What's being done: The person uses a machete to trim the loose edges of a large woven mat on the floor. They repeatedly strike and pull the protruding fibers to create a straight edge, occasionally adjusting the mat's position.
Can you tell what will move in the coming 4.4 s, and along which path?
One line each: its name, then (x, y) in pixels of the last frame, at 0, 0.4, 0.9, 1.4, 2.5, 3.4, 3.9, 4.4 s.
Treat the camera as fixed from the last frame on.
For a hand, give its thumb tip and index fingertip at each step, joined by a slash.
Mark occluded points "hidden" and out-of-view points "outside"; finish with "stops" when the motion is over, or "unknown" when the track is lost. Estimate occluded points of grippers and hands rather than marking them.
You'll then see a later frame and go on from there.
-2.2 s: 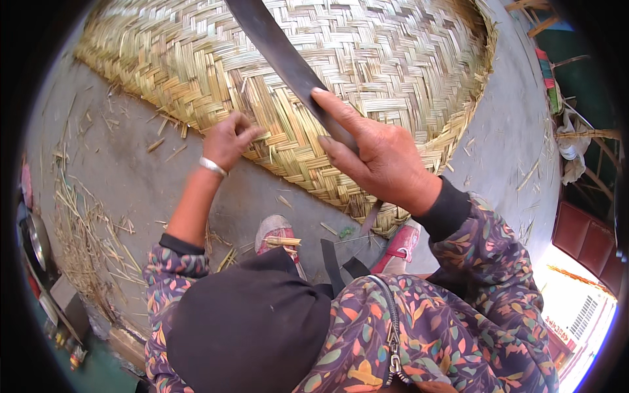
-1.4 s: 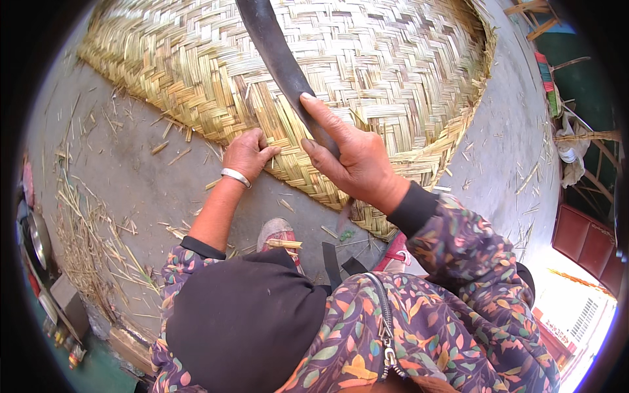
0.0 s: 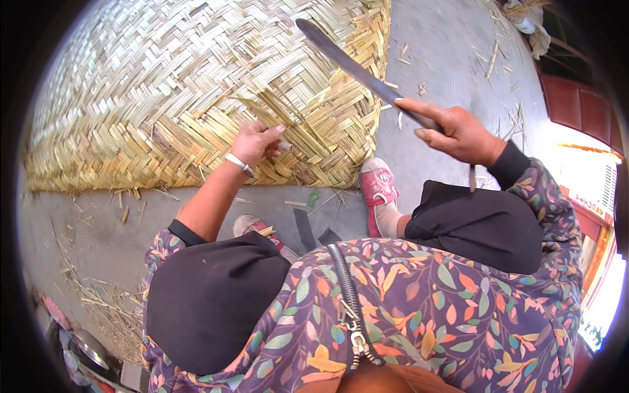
long curved machete: (385, 92) (397, 112) (436, 143) (465, 119) (411, 230) (408, 214) (395, 180) (381, 143)
left hand: (281, 127)/(280, 129) (302, 110)/(294, 111) (329, 108)/(312, 105) (322, 87)/(314, 95) (317, 144)/(316, 144) (317, 139)/(313, 139) (317, 124)/(313, 128) (306, 123)/(307, 128)
right hand: (421, 134)/(398, 101) (421, 132)/(392, 118) (469, 151)/(434, 145) (491, 134)/(463, 126) (450, 233)/(416, 226) (446, 221)/(410, 212) (432, 195)/(396, 183) (401, 157)/(380, 145)

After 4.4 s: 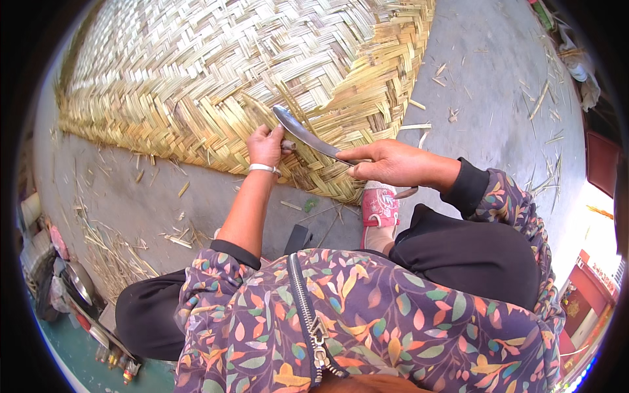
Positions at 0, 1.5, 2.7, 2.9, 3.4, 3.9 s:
long curved machete: (334, 153) (314, 122) (376, 149) (384, 145) (381, 146) (385, 155)
left hand: (282, 123)/(283, 128) (284, 103)/(284, 110) (294, 110)/(293, 112) (304, 124)/(303, 119) (314, 121)/(309, 117) (324, 120)/(319, 125)
right hand: (349, 172)/(339, 155) (328, 143)/(317, 119) (402, 180)/(382, 152) (408, 181)/(389, 152) (402, 180)/(387, 152) (410, 182)/(396, 162)

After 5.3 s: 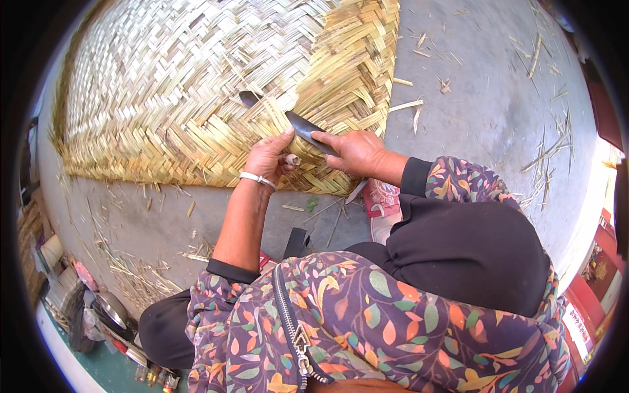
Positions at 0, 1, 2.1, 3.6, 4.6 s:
long curved machete: (311, 135) (299, 122) (328, 125) (249, 166) (519, 14)
left hand: (290, 129)/(294, 137) (298, 126)/(296, 134) (307, 130)/(282, 145) (290, 202)/(282, 197) (386, 159)/(382, 141)
right hand: (332, 161)/(318, 138) (326, 147)/(304, 127) (357, 150)/(338, 130) (300, 180)/(267, 169) (530, 60)/(518, 15)

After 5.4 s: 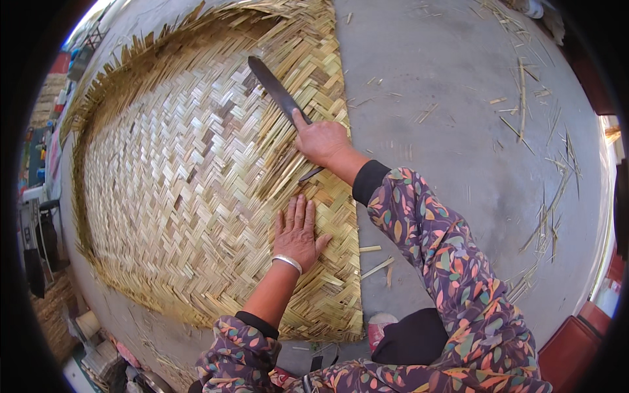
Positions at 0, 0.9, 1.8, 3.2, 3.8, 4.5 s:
long curved machete: (289, 106) (247, 98) (170, 117) (133, 119) (115, 101) (103, 128)
left hand: (326, 229)/(306, 195) (280, 240)/(268, 198) (135, 226)/(130, 228) (134, 222)/(133, 220) (128, 218)/(128, 218) (136, 156)/(136, 172)
right hand: (301, 138)/(299, 112) (253, 129)/(255, 98) (173, 143)/(175, 115) (135, 121)/(138, 111) (125, 91)/(119, 93) (111, 112)/(108, 121)

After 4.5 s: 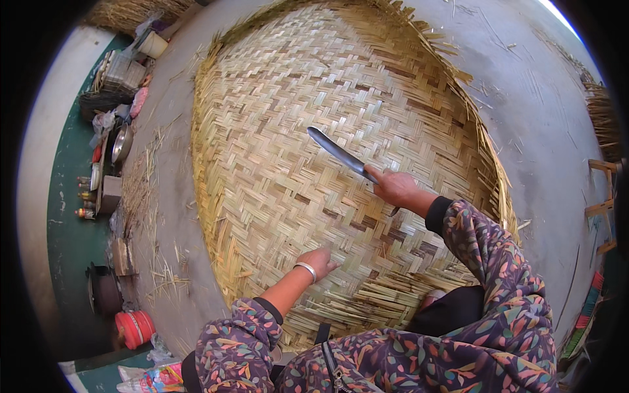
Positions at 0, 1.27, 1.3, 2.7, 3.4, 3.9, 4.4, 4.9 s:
long curved machete: (358, 167) (296, 173) (295, 184) (290, 376) (269, 386) stops
left hand: (337, 262)/(323, 258) (332, 267)/(318, 253) (331, 269)/(317, 256) (259, 365)/(258, 360) (261, 360)/(266, 362) (262, 361)/(266, 361) (258, 363)/(262, 364) (255, 365)/(262, 363)
right hand: (379, 183)/(368, 167) (318, 191)/(306, 179) (320, 198)/(309, 186) (307, 386)/(296, 374) (273, 392)/(276, 385) (279, 392)/(280, 381) (281, 388)/(281, 378) (280, 392)/(283, 384)

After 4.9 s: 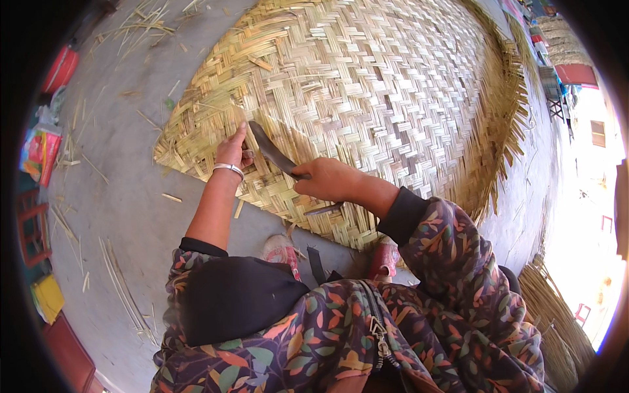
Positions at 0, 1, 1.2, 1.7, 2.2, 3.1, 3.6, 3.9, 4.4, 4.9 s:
long curved machete: (285, 164) (273, 158) (277, 154) (299, 164) (316, 161) (299, 170) (296, 161) (309, 168) (341, 174) (324, 188)
left hand: (246, 122)/(248, 135) (252, 129)/(249, 138) (257, 122)/(254, 134) (266, 139)/(244, 149) (270, 141)/(263, 135) (269, 133)/(266, 143) (280, 138)/(272, 149) (281, 154)/(262, 159) (289, 148)/(286, 146) (286, 156)/(280, 168)
right hand: (300, 187)/(297, 180) (287, 185)/(285, 169) (293, 179)/(288, 163) (324, 191)/(316, 175) (339, 194)/(327, 173) (308, 195)/(307, 177) (307, 187)/(304, 168) (330, 198)/(323, 179) (366, 208)/(351, 185) (344, 213)/(337, 197)

